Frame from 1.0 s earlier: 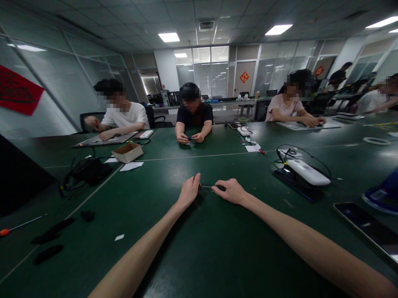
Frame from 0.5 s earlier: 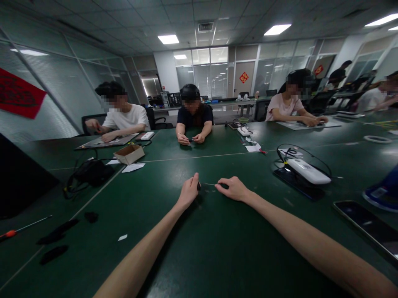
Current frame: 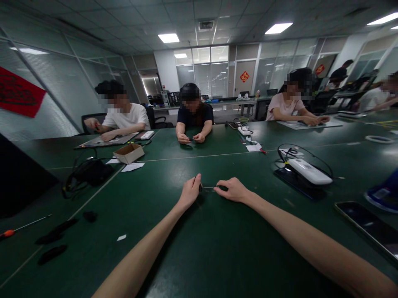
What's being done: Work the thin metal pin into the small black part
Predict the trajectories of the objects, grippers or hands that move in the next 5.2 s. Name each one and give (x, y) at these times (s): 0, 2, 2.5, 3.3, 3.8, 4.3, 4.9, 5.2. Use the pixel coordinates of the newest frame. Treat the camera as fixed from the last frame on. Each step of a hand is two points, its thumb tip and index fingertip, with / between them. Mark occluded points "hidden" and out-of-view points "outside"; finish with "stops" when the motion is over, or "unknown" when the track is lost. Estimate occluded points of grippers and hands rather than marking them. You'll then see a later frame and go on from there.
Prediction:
small black part: (200, 188) (199, 177) (203, 180) (203, 180) (198, 183) stops
thin metal pin tool with black handle: (218, 188) (222, 180) (221, 181) stops
left hand: (200, 176)/(202, 187) (203, 178)/(201, 175) (202, 177)/(205, 174) (204, 179)/(205, 180) (203, 178)/(205, 182) (201, 176)/(201, 183) stops
right hand: (217, 190)/(217, 188) (219, 182)/(220, 181) (219, 182)/(220, 182) (219, 182)/(220, 182) (219, 182)/(220, 181) (218, 184)/(219, 184) stops

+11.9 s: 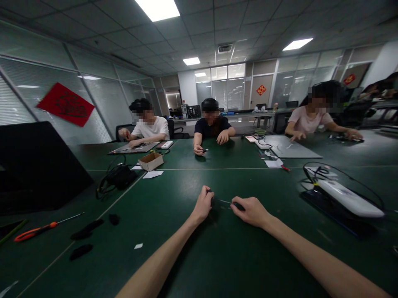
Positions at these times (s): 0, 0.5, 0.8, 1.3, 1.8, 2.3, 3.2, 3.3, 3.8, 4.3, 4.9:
left hand: (212, 193)/(212, 194) (211, 195)/(212, 196) (211, 195)/(213, 196) (211, 195)/(214, 197) (212, 195)/(214, 198) (214, 194)/(215, 196) (216, 193)/(218, 200) stops

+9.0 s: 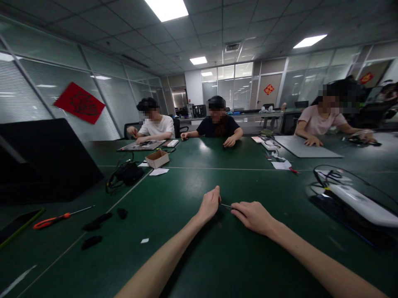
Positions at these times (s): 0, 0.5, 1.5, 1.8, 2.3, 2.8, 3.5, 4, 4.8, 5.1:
thin metal pin tool with black handle: (235, 209) (236, 209) (237, 207) (236, 207) (237, 208) (242, 202) (236, 207) stops
right hand: (235, 212)/(232, 210) (236, 211)/(235, 212) (237, 210)/(235, 211) (236, 210)/(234, 211) (237, 210)/(236, 210) (240, 204)/(239, 203) (239, 213)/(233, 207) (238, 214)/(232, 207) (237, 212)/(232, 208) (234, 212)/(232, 211)

